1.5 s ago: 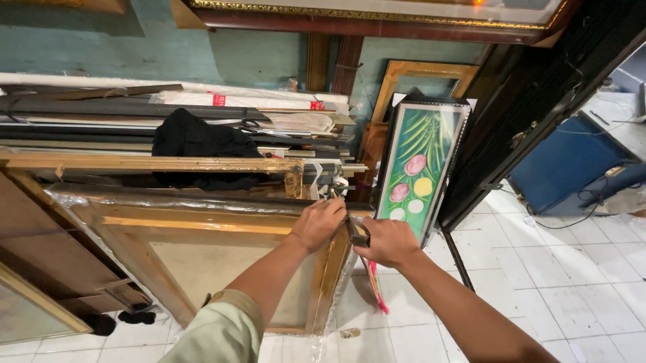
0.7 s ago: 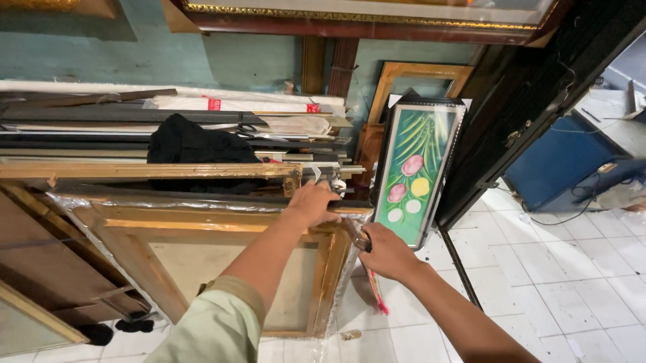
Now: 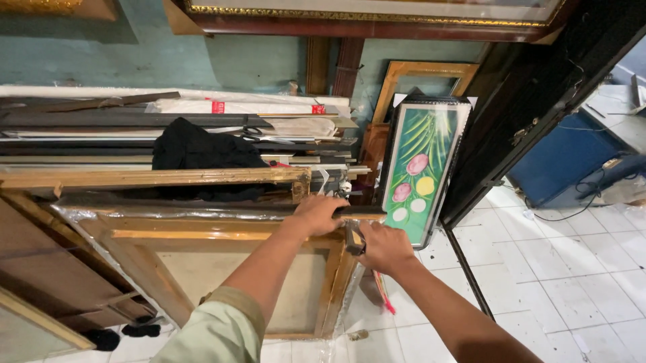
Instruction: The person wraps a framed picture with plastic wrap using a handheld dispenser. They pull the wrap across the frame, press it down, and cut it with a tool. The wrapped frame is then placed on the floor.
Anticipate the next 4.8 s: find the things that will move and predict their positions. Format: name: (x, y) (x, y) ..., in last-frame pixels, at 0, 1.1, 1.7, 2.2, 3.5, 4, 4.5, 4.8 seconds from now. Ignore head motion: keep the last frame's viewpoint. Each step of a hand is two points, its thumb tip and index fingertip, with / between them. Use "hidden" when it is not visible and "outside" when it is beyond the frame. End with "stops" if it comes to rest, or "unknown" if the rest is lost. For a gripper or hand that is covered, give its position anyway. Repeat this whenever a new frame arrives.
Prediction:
plastic-wrapped framed picture: (230, 270) (223, 265) (219, 252) (207, 273) outside outside outside outside
metal staple gun with yellow trim: (354, 237) (272, 150) (253, 160) (256, 155) stops
left hand: (345, 222)/(348, 206) (350, 218)/(351, 199) (335, 216)/(333, 216) (350, 238)/(337, 227) (65, 324)/(73, 295) outside outside (61, 310)/(61, 313)
right hand: (358, 253)/(366, 235) (269, 166)/(277, 147) (253, 164)/(257, 155) (388, 213)/(391, 208) (151, 244)/(127, 254) (111, 275)/(156, 281) (130, 280)/(141, 292) (113, 284)/(134, 299)

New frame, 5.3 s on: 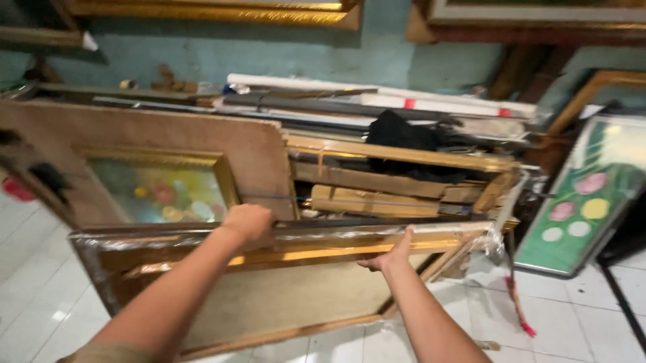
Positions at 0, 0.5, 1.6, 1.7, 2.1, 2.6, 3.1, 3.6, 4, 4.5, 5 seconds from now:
plastic-wrapped framed picture: (283, 287) (486, 264) (537, 285) (533, 284) (526, 283) (526, 285) (553, 315) outside outside outside (533, 318)
left hand: (277, 247)/(267, 231) (564, 183)/(517, 137) (428, 241)/(418, 219) (424, 245)/(414, 223) (416, 245)/(406, 231) (419, 202)/(407, 195) (477, 303)/(476, 261) outside outside outside (457, 294)/(475, 264)
right hand: (412, 231)/(383, 248) (443, 218)/(438, 233) (573, 240)/(536, 254) (562, 243)/(530, 255) (538, 248)/(512, 256) (526, 256)/(507, 261) (543, 271)/(566, 302) outside outside outside (573, 300)/(566, 306)

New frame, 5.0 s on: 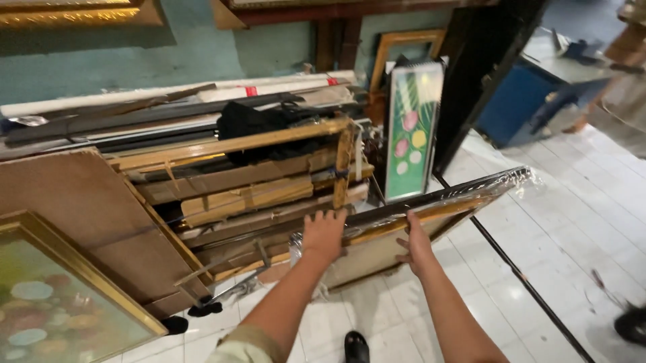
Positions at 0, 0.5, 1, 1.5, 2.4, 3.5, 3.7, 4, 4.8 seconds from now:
plastic-wrapped framed picture: (394, 237) (388, 210) (382, 213) (377, 215) (375, 210) (370, 200) (372, 201) (372, 204) (378, 209)
left hand: (338, 245)/(343, 214) (302, 207)/(308, 181) (285, 208)/(287, 207) (329, 207)/(329, 173) (340, 192)/(331, 183) (332, 174)/(331, 178) (333, 176)/(332, 182) (339, 183)/(334, 183) (356, 178)/(348, 168)
right hand: (411, 211)/(413, 218) (363, 192)/(356, 167) (361, 183)/(353, 163) (353, 190)/(349, 176) (350, 189)/(352, 189) (355, 174)/(353, 173) (355, 177)/(353, 175) (356, 179)/(355, 179) (365, 197)/(356, 186)

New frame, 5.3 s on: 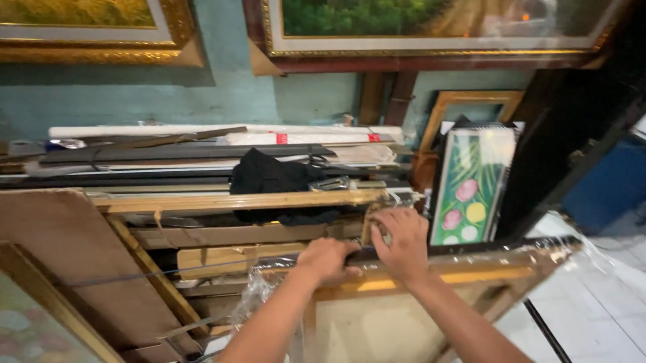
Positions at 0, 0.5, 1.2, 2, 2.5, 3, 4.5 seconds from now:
plastic-wrapped framed picture: (399, 313) (381, 290) (392, 299) (388, 327) (386, 325) (383, 319) (384, 293)
metal staple gun with yellow trim: (329, 184) (322, 193) (357, 145) (375, 290) (398, 301) (395, 287) (328, 181)
left hand: (361, 274)/(358, 256) (360, 265)/(358, 247) (357, 263)/(354, 250) (357, 270)/(359, 252) (365, 274)/(354, 247) (381, 260)/(361, 242) (342, 273)/(324, 255)
right hand: (374, 229)/(371, 220) (321, 203)/(323, 191) (350, 164)/(361, 153) (363, 309)/(384, 289) (389, 309)/(395, 300) (394, 308)/(400, 285) (323, 188)/(327, 180)

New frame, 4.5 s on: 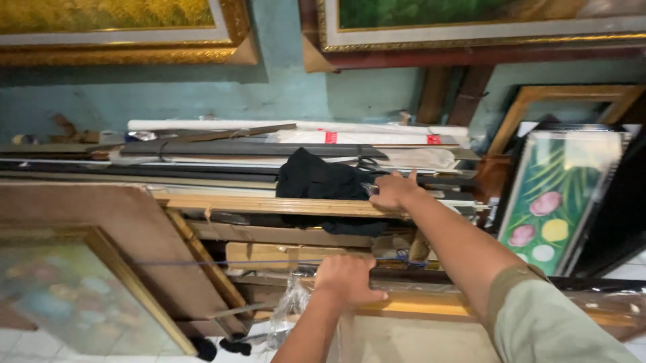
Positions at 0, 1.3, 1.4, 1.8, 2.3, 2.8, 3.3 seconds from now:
plastic-wrapped framed picture: (434, 328) (430, 354) (423, 359) (410, 362) outside (407, 361) (413, 355)
left hand: (387, 297)/(367, 273) (311, 306)/(302, 282) (312, 301)/(309, 271) (298, 295)/(305, 289) (304, 310)/(303, 308) (320, 306)/(316, 291) (313, 292)/(313, 293)
right hand: (371, 197)/(377, 188) (352, 286)/(351, 266) (344, 295)/(345, 270) (333, 292)/(331, 285) (338, 311)/(332, 311) (330, 303)/(333, 300) (338, 294)/(338, 290)

